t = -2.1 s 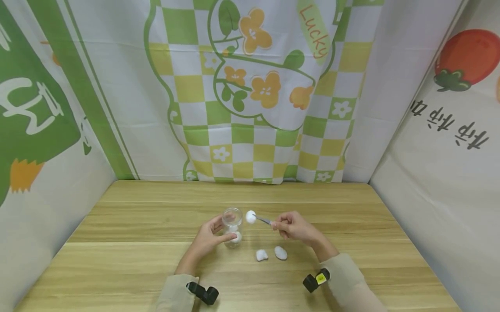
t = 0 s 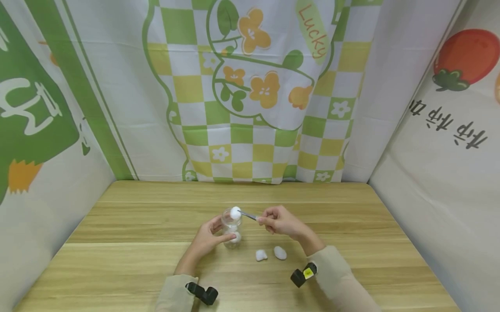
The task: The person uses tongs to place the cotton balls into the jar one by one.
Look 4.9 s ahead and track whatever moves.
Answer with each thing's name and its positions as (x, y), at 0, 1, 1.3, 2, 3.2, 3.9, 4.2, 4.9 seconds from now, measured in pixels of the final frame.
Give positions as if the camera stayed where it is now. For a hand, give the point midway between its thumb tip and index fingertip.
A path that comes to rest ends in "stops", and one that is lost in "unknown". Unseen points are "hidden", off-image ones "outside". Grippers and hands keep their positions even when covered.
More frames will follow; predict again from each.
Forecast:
metal tongs: (253, 218) (252, 216) (255, 217) (260, 222) (266, 231) (270, 237) (272, 240) (275, 247)
white cotton ball: (235, 212) (233, 229) (233, 229) (233, 229) (233, 229) hidden hidden hidden
right hand: (253, 222) (253, 223) (255, 223) (260, 227) (267, 235) (270, 242) (272, 244) (275, 250)

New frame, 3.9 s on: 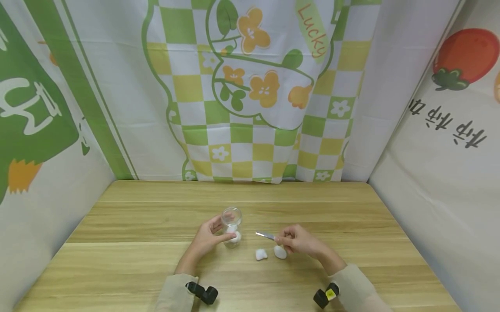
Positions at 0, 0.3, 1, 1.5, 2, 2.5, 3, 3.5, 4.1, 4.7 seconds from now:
metal tongs: (270, 237) (272, 239) (275, 246) (277, 249) (276, 254) (275, 259) (271, 258) (272, 251) (274, 242) (274, 237)
white cotton ball: (261, 254) (261, 254) (261, 254) (261, 254) (261, 254) (259, 258) (254, 255) (254, 248) (255, 238) (255, 232)
right hand: (270, 241) (272, 243) (275, 250) (276, 252) (276, 255) (277, 258) (274, 260) (274, 256) (275, 247) (276, 241)

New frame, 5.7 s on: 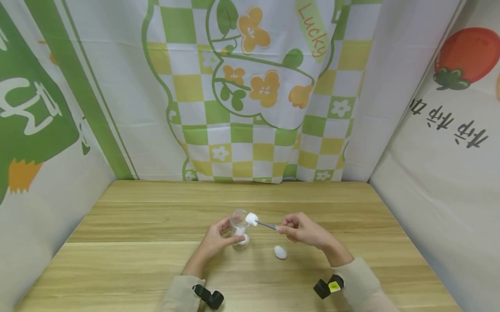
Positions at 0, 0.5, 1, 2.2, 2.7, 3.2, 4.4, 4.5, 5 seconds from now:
metal tongs: (271, 227) (269, 224) (265, 223) (263, 222) (269, 224) (274, 225) (283, 236) (284, 236) (288, 238)
white cotton ball: (252, 219) (250, 217) (245, 215) (242, 232) (242, 232) (242, 232) hidden hidden hidden
right hand: (272, 232) (270, 228) (266, 227) (264, 227) (270, 229) (273, 230) (283, 239) (284, 240) (288, 242)

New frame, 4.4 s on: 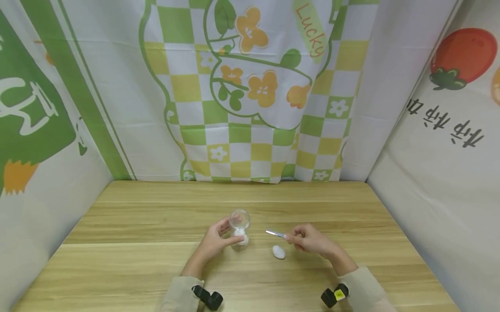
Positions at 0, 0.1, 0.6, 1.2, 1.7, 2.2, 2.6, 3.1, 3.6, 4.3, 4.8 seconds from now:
metal tongs: (281, 236) (282, 236) (286, 238) (290, 242) (293, 246) (294, 250) (293, 254) (292, 256) (290, 253) (287, 247) (286, 244)
oval white cotton ball: (278, 252) (278, 252) (278, 252) (278, 252) (278, 252) (278, 252) (277, 253) (275, 254) (273, 250) (270, 243) (269, 240)
right hand: (281, 239) (282, 240) (286, 242) (291, 246) (294, 249) (297, 253) (294, 256) (292, 257) (290, 255) (288, 250) (287, 247)

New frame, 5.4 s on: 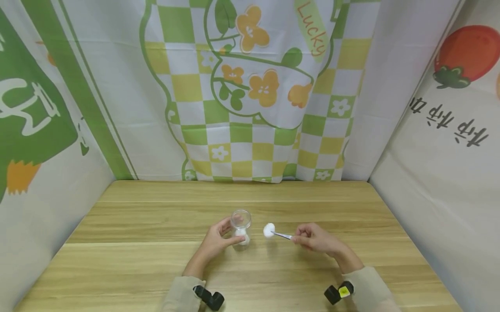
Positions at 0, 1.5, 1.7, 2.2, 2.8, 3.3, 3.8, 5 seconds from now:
metal tongs: (287, 237) (275, 225) (274, 224) (268, 222) (263, 221) (261, 220) (264, 219) (279, 219)
oval white cotton ball: (269, 231) (257, 218) (256, 216) (250, 215) (245, 214) (239, 223) stops
right hand: (287, 240) (275, 229) (275, 229) (270, 226) (264, 225) (264, 224) (265, 224) (271, 222)

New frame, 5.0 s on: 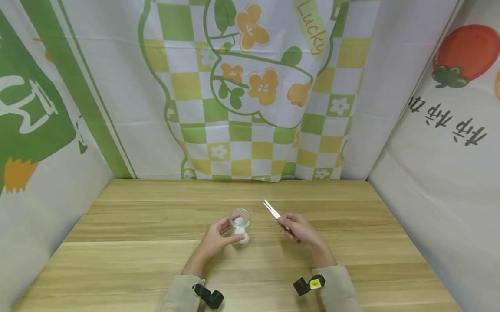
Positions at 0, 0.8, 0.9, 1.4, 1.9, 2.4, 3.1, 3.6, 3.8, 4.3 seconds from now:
metal tongs: (278, 218) (279, 225) (279, 224) (279, 226) (279, 227) (278, 232) (275, 235) stops
right hand: (271, 221) (268, 220) (268, 220) (267, 223) (270, 224) (270, 227) (265, 231) stops

